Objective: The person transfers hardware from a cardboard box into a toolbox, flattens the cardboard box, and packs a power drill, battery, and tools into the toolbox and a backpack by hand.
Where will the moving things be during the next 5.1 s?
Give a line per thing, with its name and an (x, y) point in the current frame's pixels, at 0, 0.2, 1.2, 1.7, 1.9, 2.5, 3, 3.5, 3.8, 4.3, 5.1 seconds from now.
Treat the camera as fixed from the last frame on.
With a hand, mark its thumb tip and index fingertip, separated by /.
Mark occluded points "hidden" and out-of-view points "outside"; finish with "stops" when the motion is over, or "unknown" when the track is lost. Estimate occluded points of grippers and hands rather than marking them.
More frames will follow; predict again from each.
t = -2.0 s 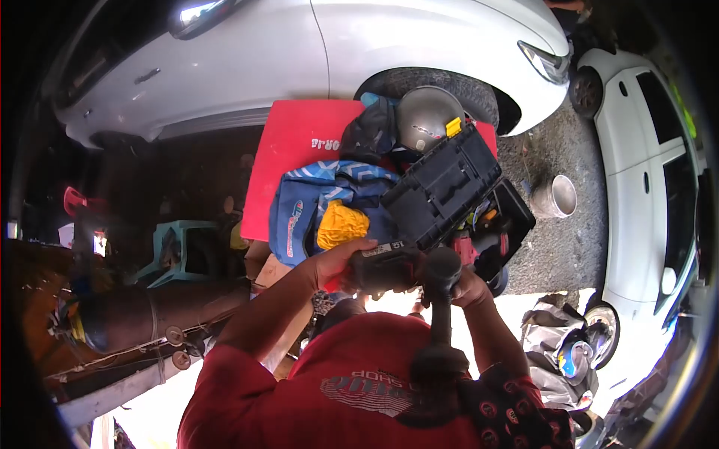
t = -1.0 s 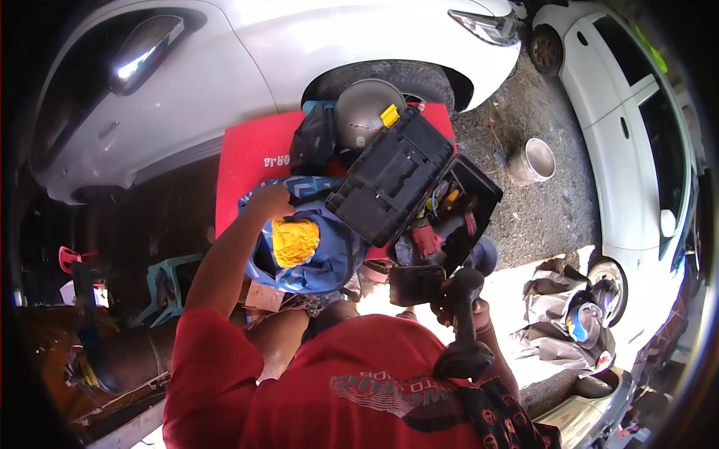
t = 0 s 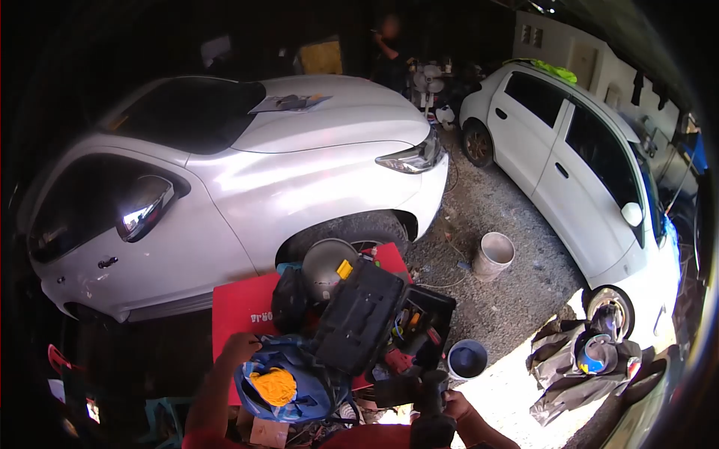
black cordless power drill: (400, 392) (396, 386) (388, 385) (407, 358) (398, 357) (402, 363) hidden hidden hidden hidden (379, 352)
left hand: (265, 346)/(260, 347) (266, 345)/(260, 347) (279, 342)/(273, 339) (280, 340)/(275, 336) (284, 337)/(280, 334) (282, 341)/(276, 337) (274, 348)/(270, 345) (262, 351)/(259, 346) (269, 342)/(269, 339) (258, 333)/(259, 333) (247, 380)/(253, 378)
right hand: (446, 394)/(419, 388) (444, 390)/(421, 383) (428, 387)/(409, 383) (427, 347)/(422, 337) (419, 344)/(418, 334) (406, 345)/(430, 330) (303, 351)/(295, 334) (273, 351)/(272, 347) (300, 346)/(299, 342) (332, 383)/(335, 381) (392, 366)/(393, 341)

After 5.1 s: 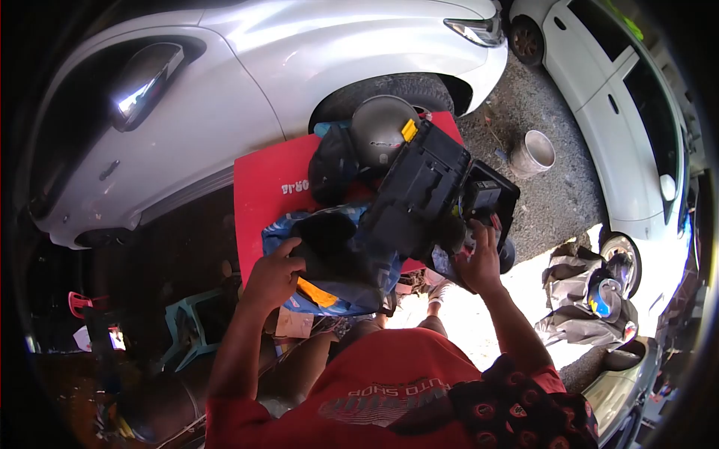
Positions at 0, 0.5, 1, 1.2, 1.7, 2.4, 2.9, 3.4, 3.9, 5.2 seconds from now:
black cordless power drill: (452, 236) (484, 238) (329, 237) (318, 244) hidden hidden hidden hidden hidden hidden
black battery pack: (484, 198) (484, 198) (484, 198) (484, 198) (484, 198) (484, 198) (486, 189) (487, 177) hidden hidden
left hand: (293, 275)/(300, 272) (297, 277)/(303, 273) (300, 268)/(307, 263) (288, 272)/(295, 267) (305, 263)/(313, 256) (311, 252)/(318, 245) (293, 264)/(297, 256) (291, 264)/(298, 256) (304, 257)/(315, 252) (312, 253)/(311, 235)
right hand: (464, 255)/(470, 225) (483, 242)/(492, 216) (324, 251)/(323, 229) (329, 260)/(316, 242) (325, 262)/(315, 245) (455, 209)/(472, 179) (473, 198)/(479, 183) (481, 197)/(496, 177) (328, 256)/(328, 232) (305, 222)/(304, 224)

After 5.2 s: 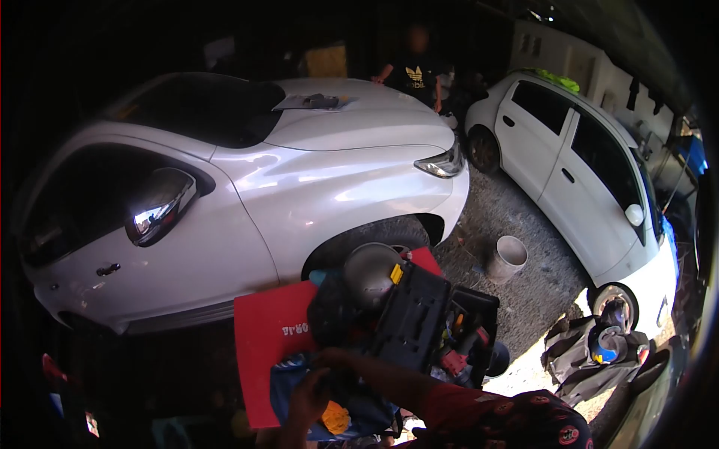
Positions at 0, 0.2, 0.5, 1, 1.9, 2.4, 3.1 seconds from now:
blue backpack with yellow patch: (337, 400) (336, 399) (335, 399) (339, 398) (344, 393) stops
left hand: (327, 386)/(325, 371) (311, 377)/(306, 365) (304, 372)/(296, 360) (311, 365)/(304, 351) (356, 347)/(359, 343) (349, 342)/(351, 341) (322, 338)/(324, 338)
right hand: (310, 360)/(307, 362) (310, 368)/(306, 366) (311, 369)/(304, 366) (313, 356)/(314, 353) (373, 356)/(368, 347) (378, 350)/(373, 344) (391, 399)/(389, 395)

